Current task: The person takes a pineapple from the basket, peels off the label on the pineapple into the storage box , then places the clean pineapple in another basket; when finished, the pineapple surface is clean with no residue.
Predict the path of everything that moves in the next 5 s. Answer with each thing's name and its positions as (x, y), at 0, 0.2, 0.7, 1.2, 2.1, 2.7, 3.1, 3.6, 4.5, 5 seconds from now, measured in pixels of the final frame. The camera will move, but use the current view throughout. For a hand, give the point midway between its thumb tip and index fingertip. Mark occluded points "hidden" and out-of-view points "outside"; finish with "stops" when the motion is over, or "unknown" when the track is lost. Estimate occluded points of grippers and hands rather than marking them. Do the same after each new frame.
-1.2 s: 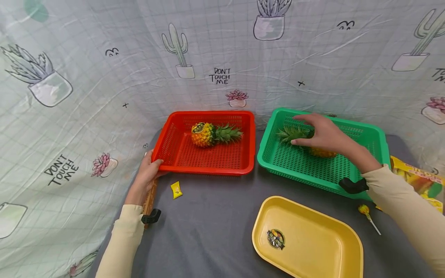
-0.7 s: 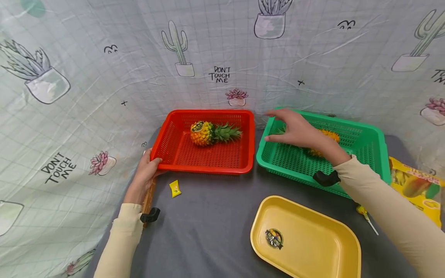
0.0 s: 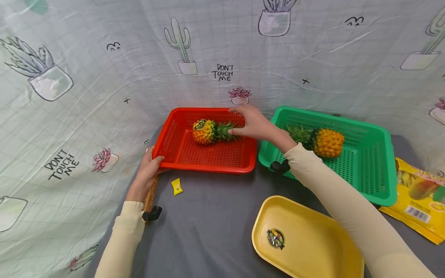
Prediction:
right hand: (226, 122) (221, 121) (221, 124) (217, 126) (217, 132) (215, 134) (215, 135) (216, 135) (215, 135) (212, 135)

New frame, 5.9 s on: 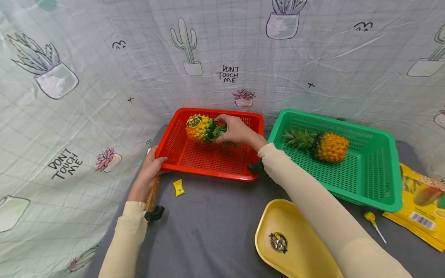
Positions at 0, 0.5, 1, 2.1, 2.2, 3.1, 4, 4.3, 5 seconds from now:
small pineapple with green crown: (204, 130) (202, 126) (196, 131) (194, 157) (192, 160) (196, 186) (205, 211) (208, 211) (212, 215)
round black and yellow label: (195, 121) (192, 116) (185, 122) (180, 149) (179, 153) (181, 182) (191, 209) (194, 210) (201, 216)
right hand: (213, 131) (213, 126) (208, 132) (208, 154) (207, 157) (210, 183) (218, 205) (220, 205) (223, 208)

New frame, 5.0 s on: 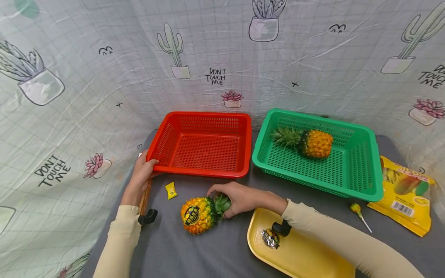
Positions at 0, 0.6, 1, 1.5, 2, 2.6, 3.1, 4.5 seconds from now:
left hand: (154, 154) (153, 153) (153, 154) (152, 153) (144, 163) (161, 173) (188, 192) (202, 214)

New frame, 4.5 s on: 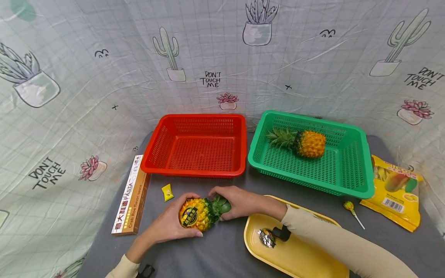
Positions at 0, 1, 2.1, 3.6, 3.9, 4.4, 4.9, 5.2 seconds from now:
round black and yellow label: (189, 217) (189, 217) (189, 217) (192, 218) (193, 217) (198, 216) (205, 213) (216, 211)
right hand: (212, 208) (206, 204) (201, 206) (198, 213) (199, 213) (204, 212) (210, 209) (221, 207)

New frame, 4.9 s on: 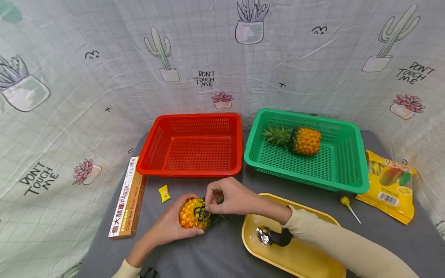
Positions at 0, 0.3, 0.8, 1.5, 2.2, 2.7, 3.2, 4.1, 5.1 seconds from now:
round black and yellow label: (202, 214) (213, 211) (237, 210) (257, 219) (266, 229) (266, 230) stops
right hand: (207, 209) (218, 207) (243, 207) (262, 216) (268, 222) (268, 223) (268, 222) (265, 218) (218, 206)

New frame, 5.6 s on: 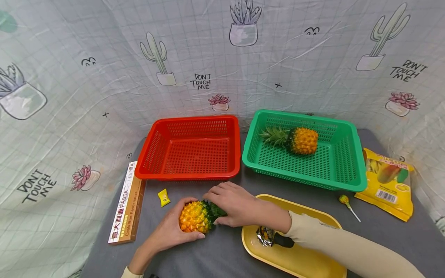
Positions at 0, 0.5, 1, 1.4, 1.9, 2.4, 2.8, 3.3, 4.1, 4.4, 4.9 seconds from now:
left hand: (198, 217) (198, 217) (198, 217) (195, 213) (168, 182) (139, 162) (142, 165) stops

